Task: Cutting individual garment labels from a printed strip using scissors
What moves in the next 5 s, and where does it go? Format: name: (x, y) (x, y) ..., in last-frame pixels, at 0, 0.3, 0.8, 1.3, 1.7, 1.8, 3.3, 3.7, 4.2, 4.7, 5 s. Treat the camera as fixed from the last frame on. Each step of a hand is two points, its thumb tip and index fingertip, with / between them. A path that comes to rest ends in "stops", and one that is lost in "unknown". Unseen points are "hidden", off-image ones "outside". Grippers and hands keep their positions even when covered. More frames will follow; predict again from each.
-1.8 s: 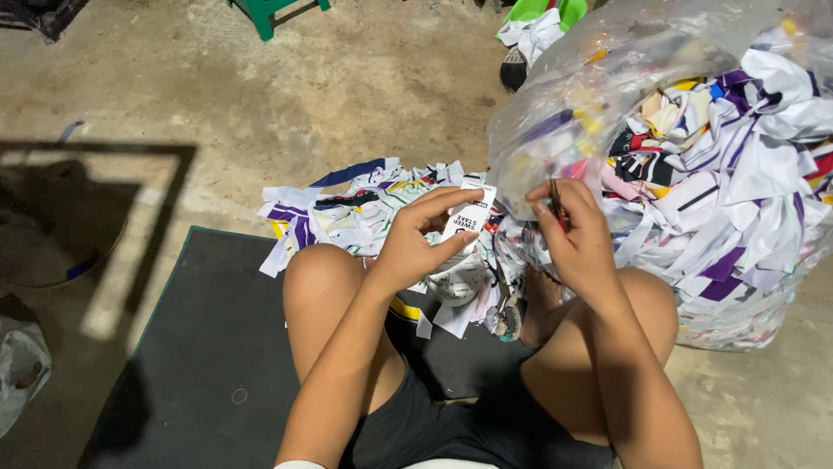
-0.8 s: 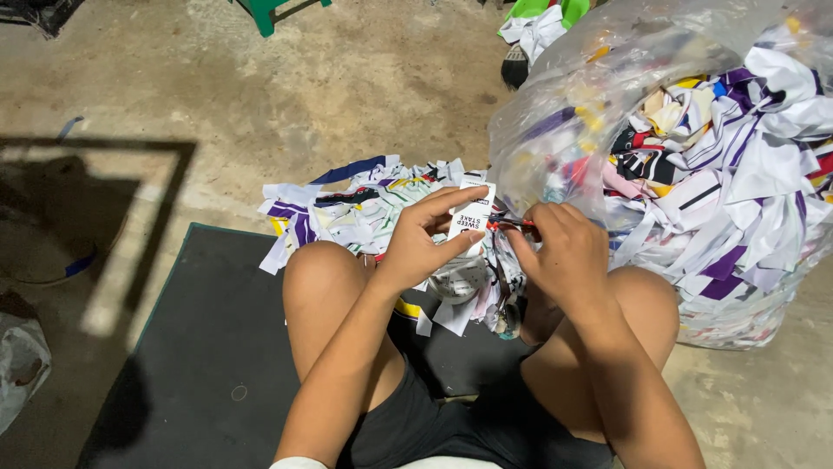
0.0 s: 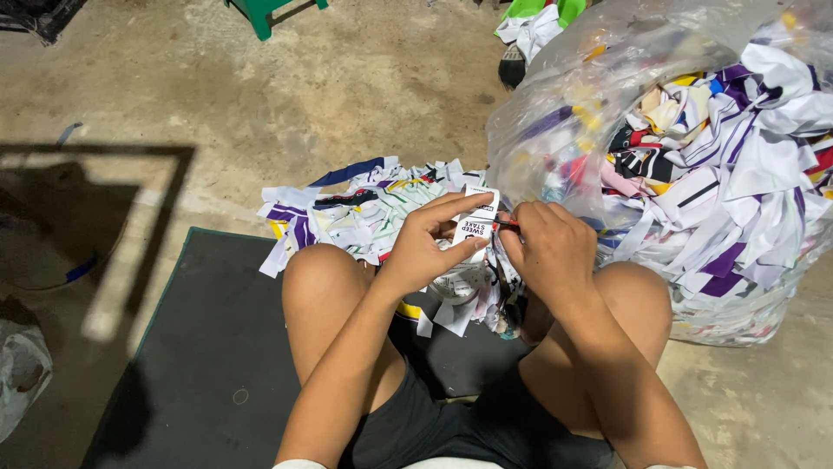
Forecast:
red and green thread snips: (506, 223) (503, 224) (504, 224) (504, 224) (503, 223) (502, 223) (497, 221) (497, 221) (534, 210) (510, 222) (504, 223)
right hand: (503, 221)/(522, 227) (503, 221)/(522, 226) (502, 223)/(521, 224) (503, 219)/(521, 224) (501, 220)/(521, 224) (503, 219)/(520, 224) (500, 214)/(519, 226) (499, 216)/(517, 225) (526, 208)/(539, 219) (508, 214)/(523, 220) (505, 219)/(518, 227)

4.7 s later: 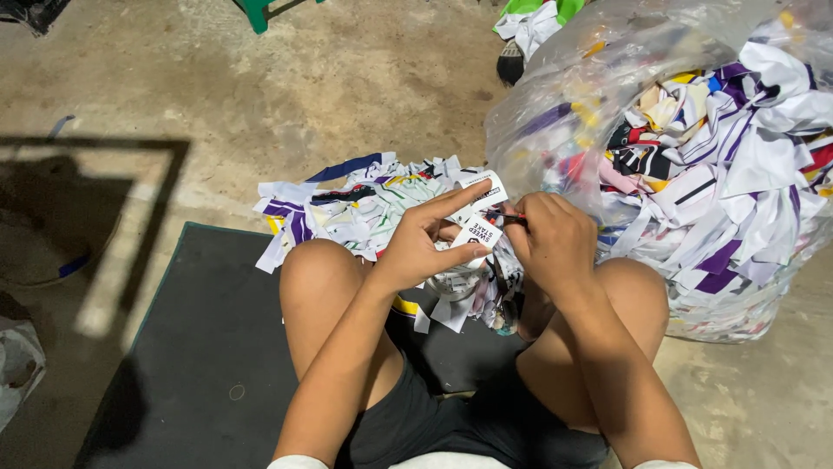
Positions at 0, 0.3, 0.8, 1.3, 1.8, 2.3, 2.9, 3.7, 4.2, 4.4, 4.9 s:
red and green thread snips: (509, 218) (502, 219) (502, 219) (501, 220) (502, 221) (562, 185) (521, 171) (516, 167) (512, 164) (514, 199) (623, 202)
long white printed label strip: (478, 236) (478, 236) (479, 237) (479, 237) (480, 238) (485, 243) (428, 195) (430, 194) (454, 201) (475, 216) (505, 199)
single white garment label: (485, 190) (486, 191) (486, 191) (485, 192) (487, 193) (492, 185) (475, 175) (440, 269) hidden hidden hidden
left hand: (483, 249)/(485, 184) (482, 252)/(482, 184) (483, 253)/(485, 187) (487, 254)/(489, 187) (490, 256)/(491, 189) (498, 257)/(503, 188) (432, 209)/(407, 151) (439, 202)/(424, 170) (462, 210)/(440, 157) (483, 226)/(469, 170) (484, 253)/(482, 191)
right hand: (507, 210)/(522, 216) (504, 215)/(517, 223) (501, 215)/(517, 222) (500, 218)/(516, 221) (497, 218)/(514, 219) (528, 200)/(529, 187) (491, 191)/(495, 185) (444, 278)/(443, 282) (481, 181)/(475, 183) (491, 225)/(488, 207) (552, 172)/(560, 162)

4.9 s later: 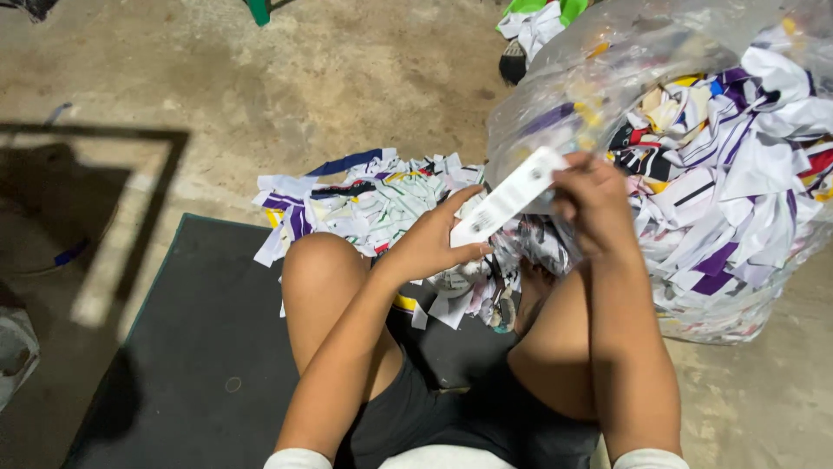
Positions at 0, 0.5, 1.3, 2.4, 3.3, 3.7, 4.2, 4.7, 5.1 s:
red and green thread snips: (624, 204) (724, 209) (762, 217) hidden (532, 170) (518, 186) (562, 188) (559, 202) (544, 208)
long white printed label strip: (508, 198) (520, 200) (550, 192) (455, 303) (483, 198) (463, 195) (409, 182) (502, 211) (498, 232)
left hand: (487, 251)/(485, 190) (370, 173)/(369, 147) (327, 164)/(326, 137) (499, 279)/(478, 276) (456, 180)/(456, 168) (429, 174)/(438, 155) (285, 156)/(273, 142) (441, 204)/(419, 170) (492, 226)/(500, 187)
right hand: (555, 173)/(563, 163) (740, 183)/(734, 201) (787, 199)/(780, 185) (449, 236)/(461, 254) (487, 188)/(477, 174) (481, 218)/(485, 195) (527, 217)/(524, 190) (525, 217)/(528, 194) (509, 238)/(508, 212)

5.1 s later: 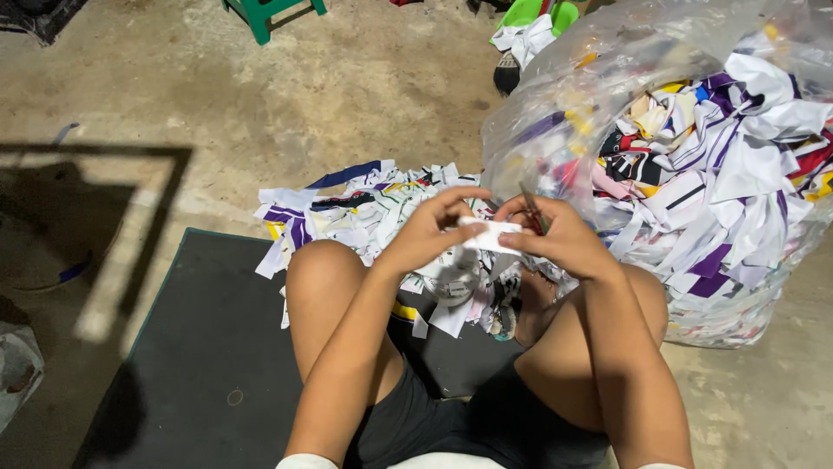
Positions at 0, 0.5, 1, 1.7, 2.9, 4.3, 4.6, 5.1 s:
red and green thread snips: (534, 211) (669, 182) (555, 205) (509, 205) (593, 196) (555, 214) (570, 203) (566, 201)
long white printed label strip: (489, 236) (457, 194) (399, 206) (444, 184) (523, 152) (485, 212) (489, 219) (489, 232)
left hand: (482, 230)/(489, 192) (292, 169)/(274, 148) (402, 178)/(398, 154) (429, 177)/(421, 159) (437, 192)/(431, 153) (476, 219)/(478, 214) (480, 236)/(480, 176) (490, 241)/(505, 208)
right hand: (500, 241)/(499, 216) (613, 199)/(614, 182) (527, 208)/(507, 200) (487, 203)/(470, 166) (552, 192)/(553, 151) (514, 213)/(502, 182) (528, 204)/(517, 168) (521, 207)/(513, 163)

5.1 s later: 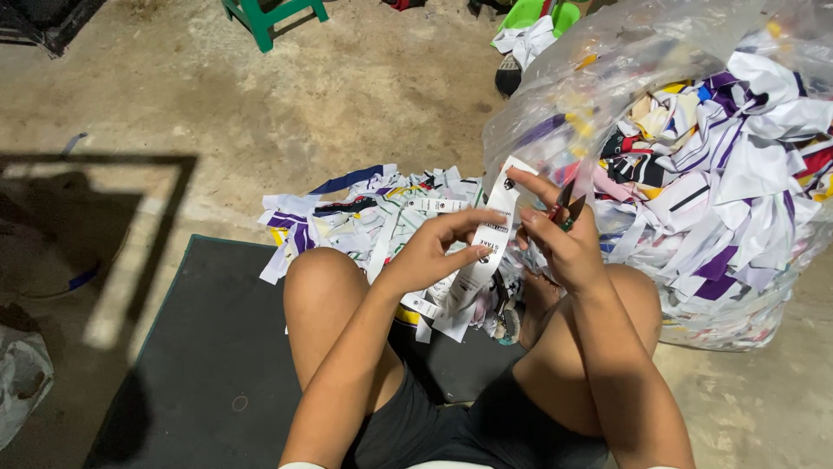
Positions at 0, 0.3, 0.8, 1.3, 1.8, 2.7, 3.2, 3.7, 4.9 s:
red and green thread snips: (565, 208) (537, 214) (506, 211) (503, 230) (501, 225) (514, 223) stops
long white printed label strip: (488, 241) (472, 252) (447, 238) (458, 258) (454, 267) (470, 252) stops
left hand: (489, 250)/(504, 217) (476, 236)/(493, 212) (457, 216)/(462, 188) (482, 229)/(488, 221) (479, 224)/(484, 214) (485, 243)/(491, 206) stops
right hand: (520, 215)/(511, 170) (510, 228)/(515, 197) (509, 220)/(505, 207) (500, 240)/(496, 221) (505, 234)/(501, 217) (516, 220)/(527, 219) stops

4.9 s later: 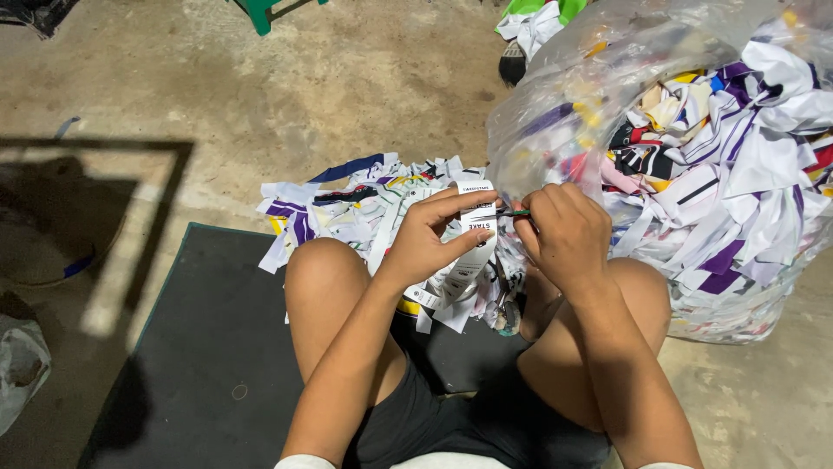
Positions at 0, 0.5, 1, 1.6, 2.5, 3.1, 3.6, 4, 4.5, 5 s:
red and green thread snips: (514, 214) (513, 212) (508, 215) (506, 215) (501, 215) (556, 185) (532, 200) (538, 169) (499, 187) (472, 199)
long white printed label strip: (475, 245) (476, 245) (477, 246) (475, 247) (475, 247) (465, 245) (464, 251) (436, 231) (409, 225) (423, 231)
single white garment label: hidden hidden hidden hidden hidden (456, 172) (473, 189) (481, 166) (463, 241) hidden
left hand: (488, 234)/(493, 193) (487, 233)/(493, 192) (491, 234)/(496, 195) (491, 234)/(496, 195) (489, 235)/(494, 195) (478, 232)/(475, 179) (483, 226)/(477, 169) (451, 204)/(434, 157) (415, 186)/(396, 158) (436, 202)/(417, 163)
right hand: (519, 207)/(531, 209) (519, 206)/(532, 210) (515, 207)/(527, 211) (515, 207)/(524, 212) (510, 208)/(522, 213) (525, 193)/(532, 183) (492, 221)/(497, 207) (502, 190)/(505, 181) (466, 258)/(463, 262) (464, 227)/(467, 237)

